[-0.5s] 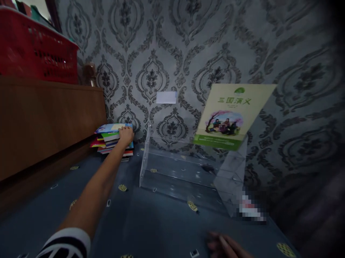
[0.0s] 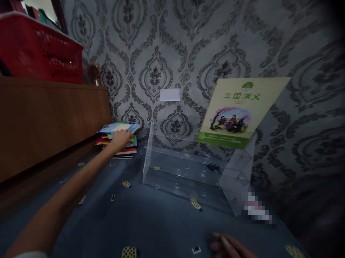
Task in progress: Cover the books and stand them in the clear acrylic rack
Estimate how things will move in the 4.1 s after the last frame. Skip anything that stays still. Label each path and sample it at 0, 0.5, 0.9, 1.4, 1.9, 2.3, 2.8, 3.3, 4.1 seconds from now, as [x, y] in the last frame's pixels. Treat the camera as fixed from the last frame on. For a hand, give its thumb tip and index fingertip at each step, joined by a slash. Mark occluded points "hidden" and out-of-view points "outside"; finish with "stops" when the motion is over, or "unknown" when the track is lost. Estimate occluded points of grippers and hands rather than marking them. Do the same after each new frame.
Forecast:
glossy blue book: [119, 128] [119, 132] [110, 174] [107, 199] [118, 244] outside outside outside outside
left hand: [132, 136]/[129, 134] [113, 139]/[119, 133] [90, 182]/[106, 171] [105, 177]/[106, 170] [121, 203]/[125, 192] [171, 224]/[172, 210] [189, 232]/[190, 217] [178, 220]/[179, 221] [186, 232]/[189, 225]

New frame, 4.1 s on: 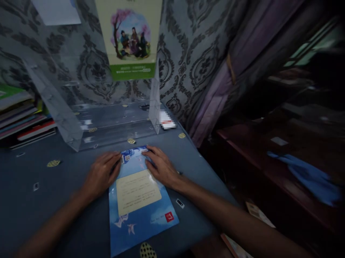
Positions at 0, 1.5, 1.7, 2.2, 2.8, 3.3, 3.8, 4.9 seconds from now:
left hand: [121, 163]/[125, 156] [140, 157]/[151, 149] [141, 156]/[151, 149] [141, 155]/[151, 149] [141, 156]/[150, 149] [139, 157]/[148, 151] [140, 158]/[149, 151] [143, 161]/[152, 153]

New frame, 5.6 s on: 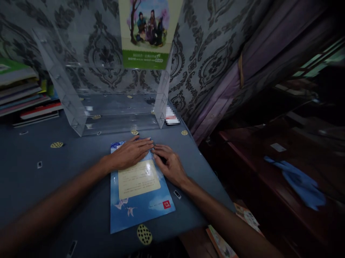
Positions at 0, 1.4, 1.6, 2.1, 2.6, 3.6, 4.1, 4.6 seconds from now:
glossy blue book: [138, 179] [137, 181] [137, 179] [134, 165] [134, 170] [135, 167] stops
left hand: [146, 153]/[154, 147] [147, 154]/[153, 147] [147, 153]/[153, 147] [146, 144]/[151, 138] [146, 148]/[152, 140] [146, 145]/[153, 139] [146, 147]/[153, 142] [147, 150]/[153, 145]
right hand: [154, 155]/[147, 152] [163, 225]/[150, 172] [160, 220]/[150, 175] [155, 194]/[154, 168] [156, 200]/[153, 173] [148, 153]/[146, 142] [151, 153]/[146, 145] [153, 153]/[147, 148]

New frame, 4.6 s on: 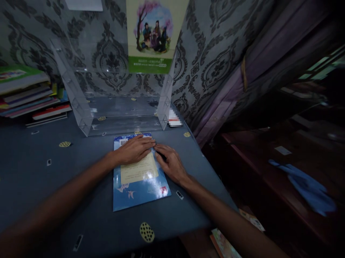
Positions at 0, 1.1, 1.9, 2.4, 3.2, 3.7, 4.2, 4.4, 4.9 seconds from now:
left hand: [150, 151]/[156, 146] [154, 161]/[158, 150] [155, 163]/[159, 153] [158, 167]/[161, 158] [160, 169]/[163, 162] [157, 171]/[163, 164] [157, 176]/[162, 168] [157, 179]/[163, 171] [159, 186]/[164, 175]
right hand: [156, 154]/[150, 149] [158, 154]/[151, 156] [159, 155]/[153, 159] [160, 158]/[155, 163] [161, 162]/[156, 166] [161, 168]/[154, 169] [163, 173]/[155, 172] [164, 175]/[156, 175] [165, 182]/[157, 180]

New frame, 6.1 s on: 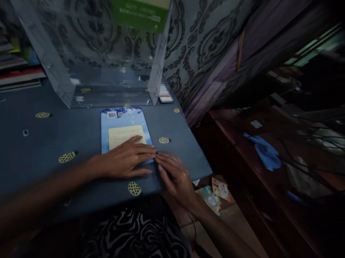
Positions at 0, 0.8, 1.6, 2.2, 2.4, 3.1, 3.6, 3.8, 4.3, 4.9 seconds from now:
glossy blue book: [126, 136] [127, 138] [125, 139] [123, 140] [121, 141] [118, 141] [122, 138] [126, 137] stops
left hand: [151, 173]/[159, 158] [154, 179]/[158, 165] [150, 179]/[152, 165] [133, 184]/[136, 169] [127, 187]/[128, 171] [106, 190]/[114, 183] [104, 169]/[112, 159] [105, 156]/[111, 146] [109, 124]/[111, 116] [109, 120]/[110, 111]
right hand: [160, 166]/[149, 159] [163, 169]/[153, 166] [156, 173]/[147, 168] [148, 177]/[136, 171] [139, 180]/[125, 175] [102, 181]/[88, 178] [100, 153]/[91, 151] [99, 138]/[90, 136] [111, 115]/[104, 110] [132, 116]/[130, 108]

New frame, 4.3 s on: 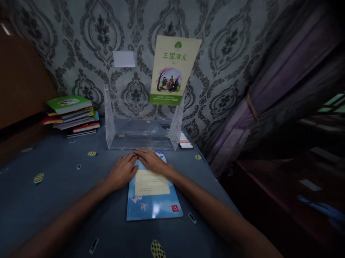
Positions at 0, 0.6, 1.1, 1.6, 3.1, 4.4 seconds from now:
glossy blue book: [151, 182] [149, 180] [149, 180] [150, 181] [150, 210] [159, 160]
left hand: [136, 165]/[139, 158] [137, 161]/[138, 153] [138, 161]/[140, 153] [150, 162]/[151, 153] [160, 183]/[165, 170] [137, 143]/[151, 157]
right hand: [139, 157]/[134, 152] [155, 160]/[154, 151] [159, 160]/[158, 153] [159, 160]/[157, 153] outside/[163, 240] [176, 166]/[172, 171]

